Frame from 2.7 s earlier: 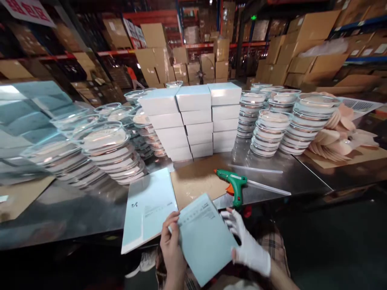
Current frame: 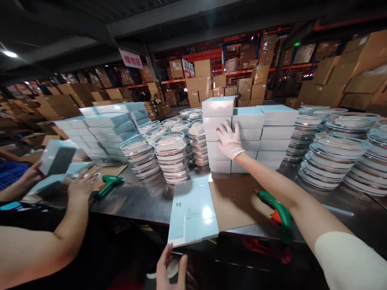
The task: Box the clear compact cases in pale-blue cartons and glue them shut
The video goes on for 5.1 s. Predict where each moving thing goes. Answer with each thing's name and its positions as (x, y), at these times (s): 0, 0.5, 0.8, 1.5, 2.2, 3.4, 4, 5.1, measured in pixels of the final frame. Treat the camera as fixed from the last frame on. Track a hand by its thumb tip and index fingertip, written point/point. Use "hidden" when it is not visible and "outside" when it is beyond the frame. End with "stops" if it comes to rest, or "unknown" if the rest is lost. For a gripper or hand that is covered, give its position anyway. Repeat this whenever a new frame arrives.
pale-blue carton: (192, 211) (189, 213) (236, 239) outside outside (264, 276) (250, 278) (258, 272)
green hot glue gun: (276, 211) (276, 211) (276, 211) (276, 211) (276, 211) (276, 211) (284, 209) hidden
right hand: (218, 142)/(216, 132) (264, 235)/(253, 226) (274, 241)/(272, 220) (264, 279)/(260, 268) outside (286, 265)/(291, 247) (286, 218)/(288, 225) unknown

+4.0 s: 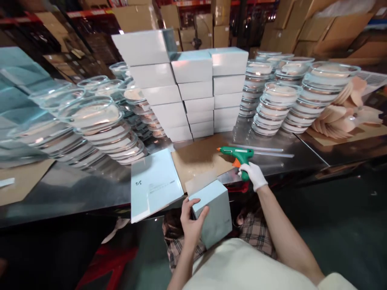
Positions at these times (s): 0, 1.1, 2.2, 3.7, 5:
pale-blue carton: (212, 212) (216, 206) (223, 221) hidden (208, 183)
clear round compact case: (281, 92) (281, 92) (281, 92) hidden (226, 161)

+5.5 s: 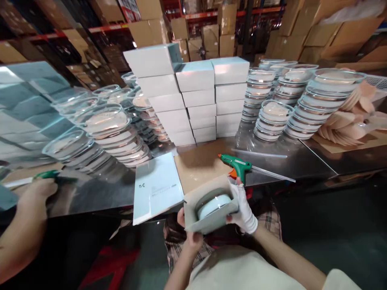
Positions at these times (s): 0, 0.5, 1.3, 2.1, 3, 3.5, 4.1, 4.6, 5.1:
pale-blue carton: (210, 209) (219, 211) (214, 212) (217, 218) (217, 218) (219, 224) (211, 211) (190, 45) (194, 56)
green hot glue gun: (236, 166) (236, 166) (236, 168) (228, 208) (238, 168) stops
right hand: (220, 222)/(230, 182) (233, 202)/(229, 195) (238, 176)/(241, 178) (225, 218)/(233, 217) (240, 170)/(241, 175) (232, 201)/(220, 196) (229, 213)/(227, 186) (210, 28)/(202, 41) (219, 138)/(213, 132)

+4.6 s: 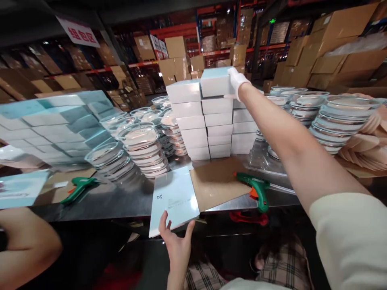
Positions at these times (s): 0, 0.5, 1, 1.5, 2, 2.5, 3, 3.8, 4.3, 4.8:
pale-blue carton: (216, 81) (219, 89) stops
pale-blue carton: (174, 200) (175, 198) (219, 238) (225, 263) (222, 268) (236, 234) (245, 231) (231, 232) (237, 235) (233, 236)
green hot glue gun: (255, 187) (255, 187) (255, 187) (255, 187) (255, 187) (255, 187) (255, 187) (266, 183) (246, 219) hidden
left hand: (187, 221)/(163, 214) (166, 200)/(151, 201) (200, 244)/(199, 234) (220, 285)/(214, 235) outside/(226, 238) (230, 241)/(208, 215) (235, 245)/(226, 228) (221, 220)/(216, 215) (230, 220)/(224, 214) (223, 222)/(215, 216)
right hand: (234, 71)/(225, 78) (239, 155)/(233, 149) (233, 205)/(228, 199) (249, 237)/(241, 251) (246, 225)/(224, 252) (259, 237)/(260, 206) (262, 219)/(270, 204) (257, 202)/(256, 197) (245, 231)/(250, 233) unknown

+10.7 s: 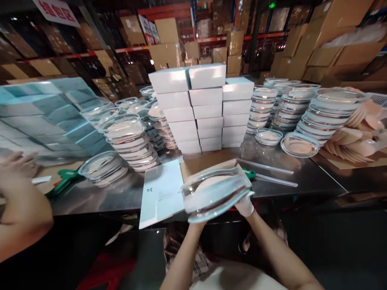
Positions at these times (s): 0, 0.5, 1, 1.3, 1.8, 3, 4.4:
pale-blue carton: (213, 201) (211, 203) (219, 194) (219, 204) (219, 196) (223, 228) (225, 233)
green hot glue gun: (249, 174) (249, 174) (249, 174) (249, 174) (249, 174) (236, 218) (237, 175)
clear round compact case: (216, 193) (219, 192) (218, 198) (219, 205) hidden hidden hidden
left hand: (197, 200)/(202, 200) (214, 212)/(200, 194) (205, 215)/(190, 197) (206, 222)/(205, 210) (215, 218)/(207, 200) (220, 217)/(214, 209) (211, 222)/(205, 214)
right hand: (227, 196)/(219, 183) (219, 214)/(209, 171) (266, 198)/(249, 171) (238, 204)/(230, 195) (249, 183)/(243, 178) (232, 236)/(236, 234) (230, 197)/(229, 195)

